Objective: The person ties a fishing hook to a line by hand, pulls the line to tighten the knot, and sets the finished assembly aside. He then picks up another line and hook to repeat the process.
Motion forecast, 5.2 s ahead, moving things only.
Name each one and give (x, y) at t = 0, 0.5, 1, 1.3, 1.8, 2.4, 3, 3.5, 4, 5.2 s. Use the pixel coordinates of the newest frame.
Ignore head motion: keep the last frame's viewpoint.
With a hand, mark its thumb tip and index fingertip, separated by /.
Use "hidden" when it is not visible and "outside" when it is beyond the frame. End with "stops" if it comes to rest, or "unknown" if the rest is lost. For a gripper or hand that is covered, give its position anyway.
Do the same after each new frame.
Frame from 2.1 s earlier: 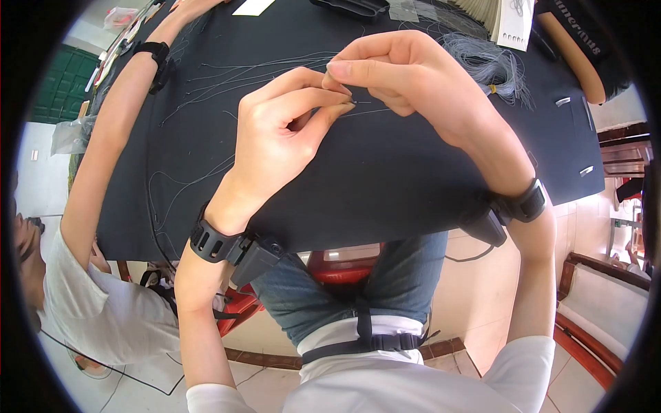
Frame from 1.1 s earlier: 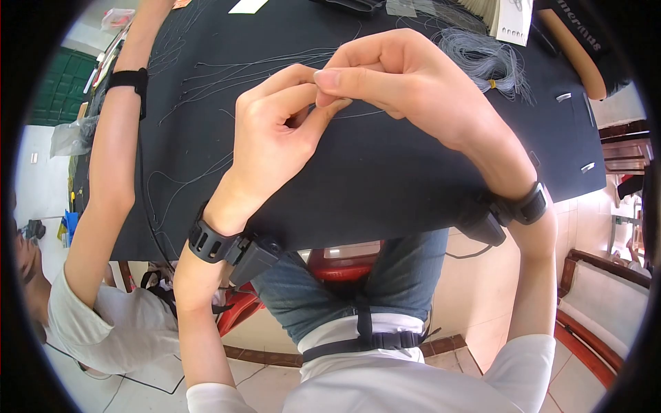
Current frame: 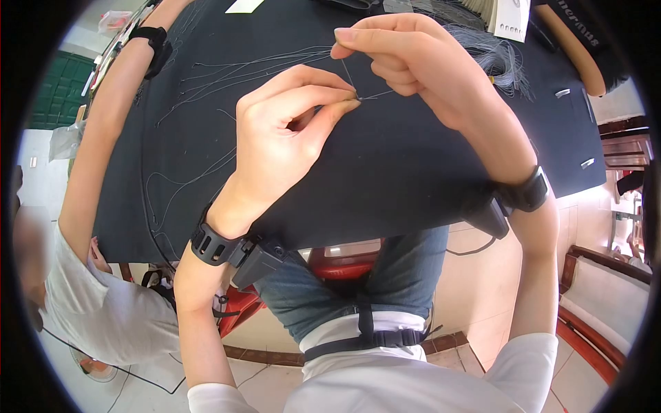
grey fishing line: (374, 96) (343, 102) (314, 87) (343, 100) (361, 124) (368, 117) (352, 97) (338, 105) (363, 125) (371, 89)
small dark fishing hook: (357, 98) (321, 64) (308, 63) (325, 79) (337, 85) (352, 92) (332, 71) (320, 75) (351, 97) (351, 92)
left hand: (343, 101)/(348, 94) (309, 74)/(313, 64) (301, 67)/(302, 60) (318, 81)/(319, 75) (334, 89)/(328, 85) (340, 94)/(339, 87) (317, 79)/(321, 71) (311, 77)/(311, 74) (341, 99)/(334, 93) (336, 94)/(340, 87)
right hand: (343, 34)/(341, 60) (341, 63)/(346, 75) (332, 98)/(336, 97) (336, 73)/(342, 79) (329, 74)/(334, 91) (337, 53)/(342, 77) (335, 65)/(344, 75) (327, 85)/(342, 92) (323, 75)/(333, 92) (351, 35)/(353, 54)

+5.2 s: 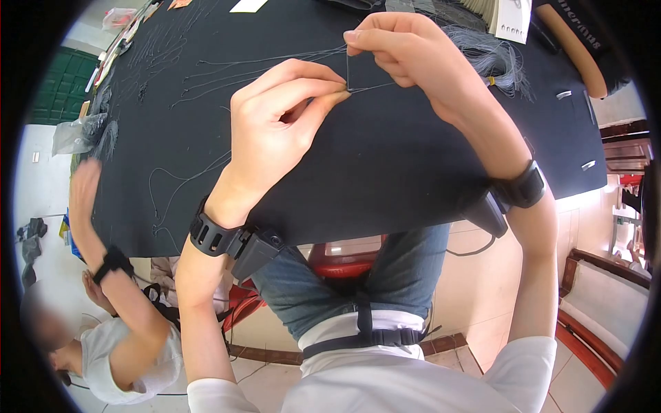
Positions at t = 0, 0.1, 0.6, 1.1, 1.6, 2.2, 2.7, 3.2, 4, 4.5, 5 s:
grey fishing line: (370, 88) (369, 87) (306, 72) (307, 98) (320, 105) (323, 103) (323, 104) (328, 103) (280, 64) (302, 85) (328, 19)
small dark fishing hook: (350, 91) (348, 89) (298, 52) (291, 49) (312, 62) (318, 63) (319, 61) (319, 64) (244, 37) (305, 61) (282, 48)
left hand: (335, 93)/(339, 86) (335, 91)/(338, 83) (292, 59)/(293, 52) (281, 57)/(284, 47) (297, 69)/(303, 55) (308, 72)/(313, 49) (306, 75)/(316, 61) (309, 76)/(316, 66) (244, 44)/(248, 37) (298, 63)/(303, 60) (273, 58)/(282, 52)
right hand: (350, 36)/(353, 54) (348, 41)/(353, 59) (322, 86)/(335, 85) (332, 42)/(320, 55) (325, 57)/(318, 69) (326, 55)/(320, 70) (325, 60)/(318, 72) (324, 64)/(324, 77) (303, 90)/(298, 106) (317, 56)/(319, 54) outside

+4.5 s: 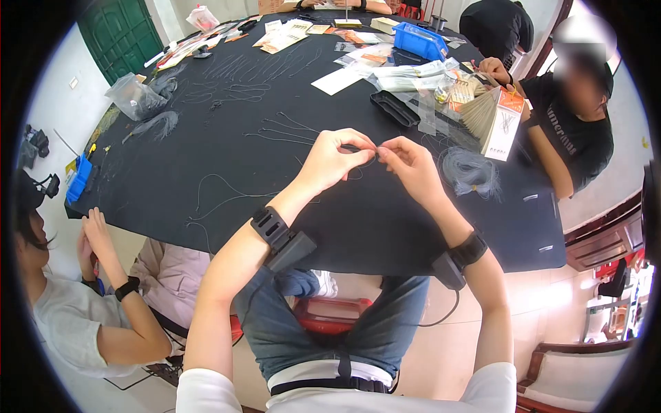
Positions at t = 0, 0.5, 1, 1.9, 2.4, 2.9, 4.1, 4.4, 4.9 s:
grey fishing line: (367, 165) (392, 130) (389, 134) (397, 137) (395, 136) (396, 136) (403, 137) (404, 139) (397, 154)
small dark fishing hook: (375, 152) (361, 138) (360, 144) (358, 141) (356, 139) (356, 139) (354, 142) (355, 145) (373, 152)
left hand: (372, 152)/(373, 151) (355, 142)/(359, 139) (353, 142)/(357, 143) (354, 144)/(356, 140) (352, 144)/(353, 140) (354, 143)/(354, 140) (352, 146)/(351, 143) (353, 148)/(353, 146) (367, 157)/(371, 152)
right hand: (381, 151)/(380, 150) (434, 120)/(431, 123) (460, 107)/(451, 107) (462, 109)/(456, 114) (462, 110)/(456, 114) (462, 110)/(456, 115) (505, 118)/(501, 126) (506, 117)/(501, 125) (448, 114)/(457, 97)

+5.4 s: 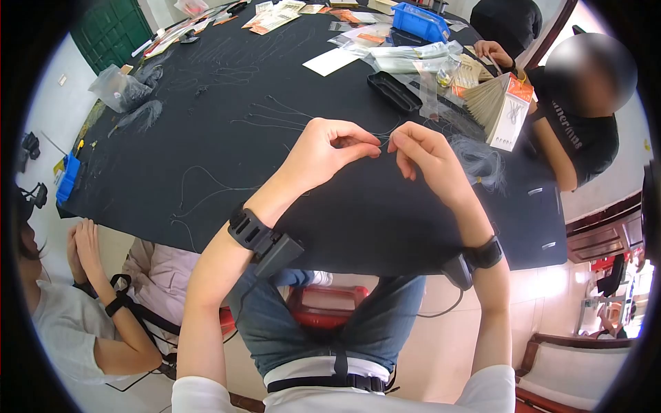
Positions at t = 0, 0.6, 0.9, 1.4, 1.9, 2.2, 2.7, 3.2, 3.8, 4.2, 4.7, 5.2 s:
right hand: (400, 134)/(394, 152) (410, 129)/(404, 149) (433, 121)/(422, 142) (428, 118)/(420, 141) (395, 142)/(386, 150) (389, 147)/(383, 149) (391, 151)/(392, 145) (393, 149)/(383, 152) (392, 150)/(382, 154) (393, 150)/(381, 152) (391, 152)/(382, 156) (415, 131)/(401, 146)

